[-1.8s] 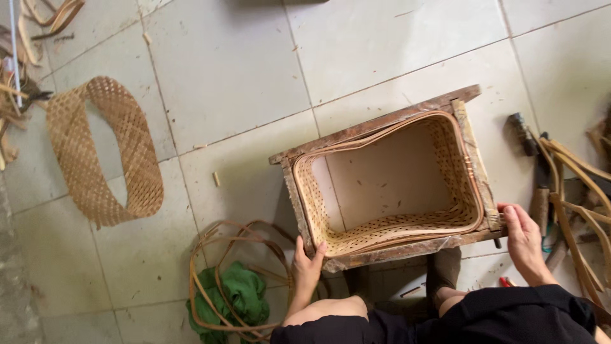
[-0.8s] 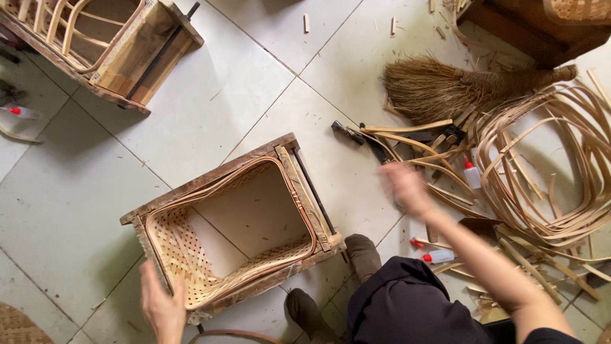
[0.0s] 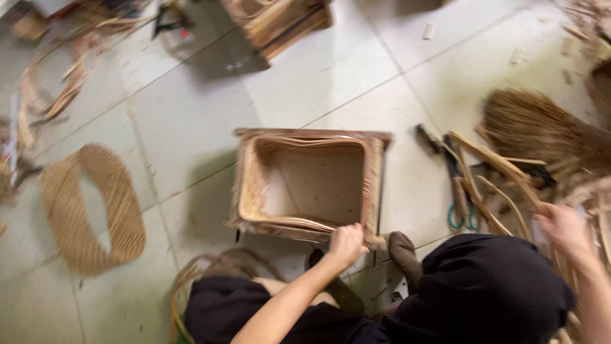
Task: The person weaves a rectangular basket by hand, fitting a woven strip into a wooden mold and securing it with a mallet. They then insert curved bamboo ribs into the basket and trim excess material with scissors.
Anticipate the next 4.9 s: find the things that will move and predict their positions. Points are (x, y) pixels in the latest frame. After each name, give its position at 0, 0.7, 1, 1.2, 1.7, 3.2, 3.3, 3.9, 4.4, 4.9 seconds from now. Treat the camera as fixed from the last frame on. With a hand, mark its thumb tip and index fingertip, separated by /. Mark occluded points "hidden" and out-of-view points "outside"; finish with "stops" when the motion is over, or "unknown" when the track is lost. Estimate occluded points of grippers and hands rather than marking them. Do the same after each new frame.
wooden mold with woven basket: (307, 186) (302, 204) (302, 201) (302, 201) (302, 201) (310, 209) (303, 212) (293, 213) (309, 202) (309, 202)
curved bamboo rib: (501, 167) (310, 107) (296, 164) (304, 163) (305, 168) (316, 177) (317, 179) (309, 170) stops
curved bamboo rib: hidden hidden hidden hidden hidden hidden hidden (461, 187) (327, 79) (335, 180)
left hand: (369, 253)/(352, 231) (386, 201)/(365, 169) (365, 189)/(363, 185) (365, 188)/(363, 183) (369, 191)/(367, 186) (365, 204)/(367, 216) (371, 233)/(370, 225) (348, 250)/(348, 239) (359, 211)/(359, 196) (358, 213)/(354, 208)
right hand: (529, 210)/(533, 198) (313, 117)/(302, 105) (259, 144)/(272, 141) (266, 144)/(275, 141) (275, 154)/(280, 144) (446, 138)/(446, 125) (474, 166)/(479, 161) (460, 209)/(472, 202) (339, 93)/(336, 94) (300, 126)/(291, 138)

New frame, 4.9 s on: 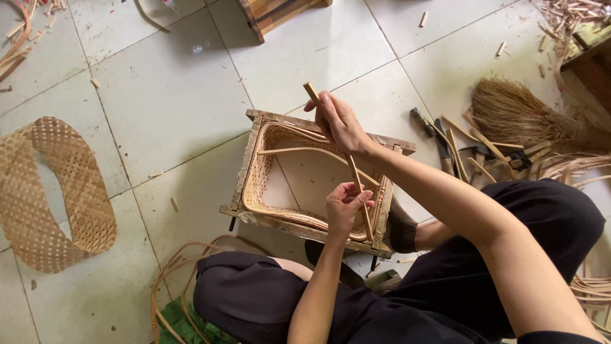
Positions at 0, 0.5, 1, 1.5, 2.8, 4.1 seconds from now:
wooden mold with woven basket: (315, 183) (315, 183) (315, 183) (315, 183) (307, 158) (307, 146)
curved bamboo rib: (347, 158) (316, 171) (303, 179) (306, 188) (315, 143) (315, 143)
left hand: (369, 191)/(364, 187) (361, 193)/(357, 186) (353, 198)/(354, 200) (342, 186)/(335, 182) (155, 228)/(145, 224) (329, 208)/(324, 181)
right hand: (324, 96)/(309, 110) (279, 151)/(288, 148) (272, 163)/(276, 158) (267, 172)/(270, 166) (345, 218)/(341, 199) (376, 172)/(378, 171)

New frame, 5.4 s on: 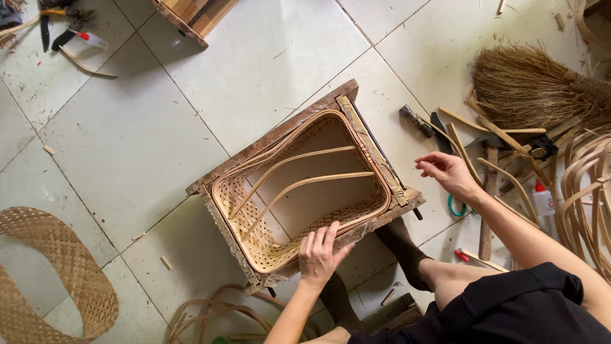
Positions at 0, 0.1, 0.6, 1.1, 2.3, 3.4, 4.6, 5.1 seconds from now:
wooden-handled knife: (443, 141) (443, 141) (443, 141) (466, 189) (461, 186) (462, 179) (460, 225) (454, 233)
left hand: (347, 247)/(334, 222) (349, 242)/(336, 223) (345, 235)/(341, 222) (349, 231)/(343, 220) (348, 228)/(343, 220) stops
right hand: (423, 165)/(418, 162) (424, 166)/(419, 162) (458, 161)/(459, 153) (447, 170)/(454, 159) (395, 216)/(379, 207) (388, 215)/(381, 208) (393, 227)/(374, 203) (402, 229)/(379, 208)

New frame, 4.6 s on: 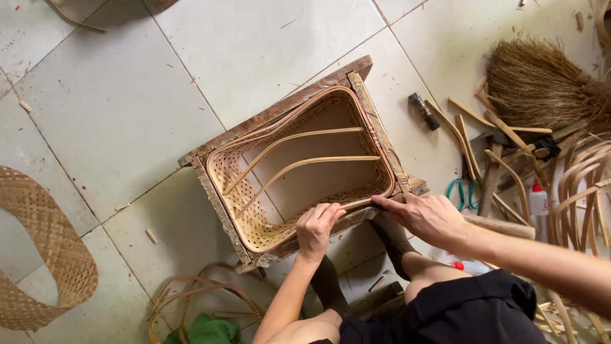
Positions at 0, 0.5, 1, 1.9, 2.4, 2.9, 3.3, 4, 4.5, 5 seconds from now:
wooden mold with woven basket: (300, 169) (299, 169) (300, 169) (300, 169) (299, 170) (301, 169) (303, 159) (307, 155) (306, 158) (304, 163)
wooden-handled knife: (458, 220) (451, 227) (451, 226) (460, 227) (453, 228) (464, 219) (451, 211) (426, 229) stops
left hand: (343, 212)/(336, 206) (342, 211)/(335, 205) (344, 213)/(336, 207) (354, 225)/(343, 205) (353, 226)/(344, 207) (352, 228)/(344, 207) (347, 208)/(345, 203) (339, 204)/(342, 195) (339, 209)/(342, 199) (346, 225)/(342, 205)
right hand: (389, 217)/(372, 191) (397, 220)/(377, 197) (402, 218)/(376, 198) (416, 197)/(421, 195) (411, 193)/(417, 198) (414, 189)/(414, 197) (436, 185)/(440, 184) (358, 201)/(349, 193) (358, 203)/(351, 196) (385, 208)/(368, 190)

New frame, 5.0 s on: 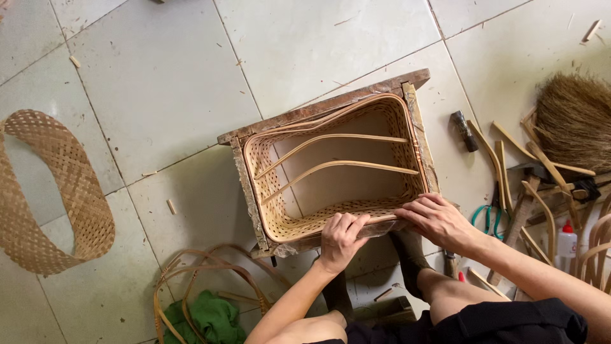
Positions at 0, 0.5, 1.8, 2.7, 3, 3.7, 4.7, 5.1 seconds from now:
left hand: (365, 237)/(366, 216) (372, 248)/(366, 221) (316, 128)/(314, 127) (314, 128)/(314, 122) (319, 127)/(317, 122) (317, 142)/(316, 126) (332, 147)/(323, 131) (319, 154)/(310, 136)
right hand: (409, 228)/(395, 207) (395, 223)/(391, 219) (372, 125)/(354, 106) (406, 117)/(396, 90) (406, 117)/(397, 91) (407, 120)/(397, 90) (394, 127)/(394, 94) (486, 190)/(489, 192)

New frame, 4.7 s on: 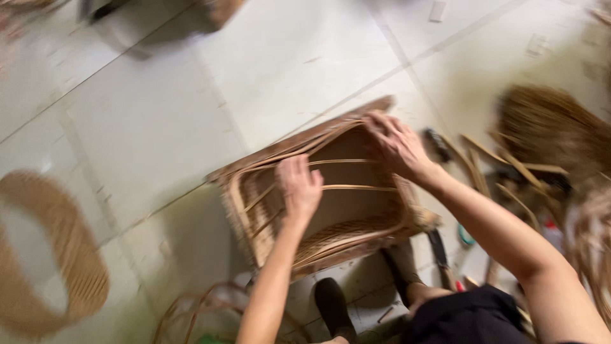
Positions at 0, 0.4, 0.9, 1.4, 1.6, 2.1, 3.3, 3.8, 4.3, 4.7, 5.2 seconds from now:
wooden-handled knife: (443, 265) (443, 265) (445, 271) (455, 173) (358, 148) (293, 132) (336, 127) (339, 120) (343, 113) (362, 107) (366, 108)
left hand: (316, 172)/(306, 158) (305, 180)/(293, 164) (311, 174)/(294, 160) (340, 176)/(304, 147) (343, 175)/(307, 157) (344, 172)/(313, 141) (342, 173)/(308, 147) (340, 176)/(306, 149) (338, 176)/(306, 153) stops
right hand: (371, 147)/(366, 118) (468, 195)/(471, 197) (427, 249)/(442, 235) (415, 155)/(410, 140) (326, 159)/(299, 146) (264, 143)/(275, 144) (325, 131)/(332, 131) (323, 130)/(332, 133) (324, 131)/(335, 130) (343, 119)/(355, 121) (348, 114)/(360, 116)

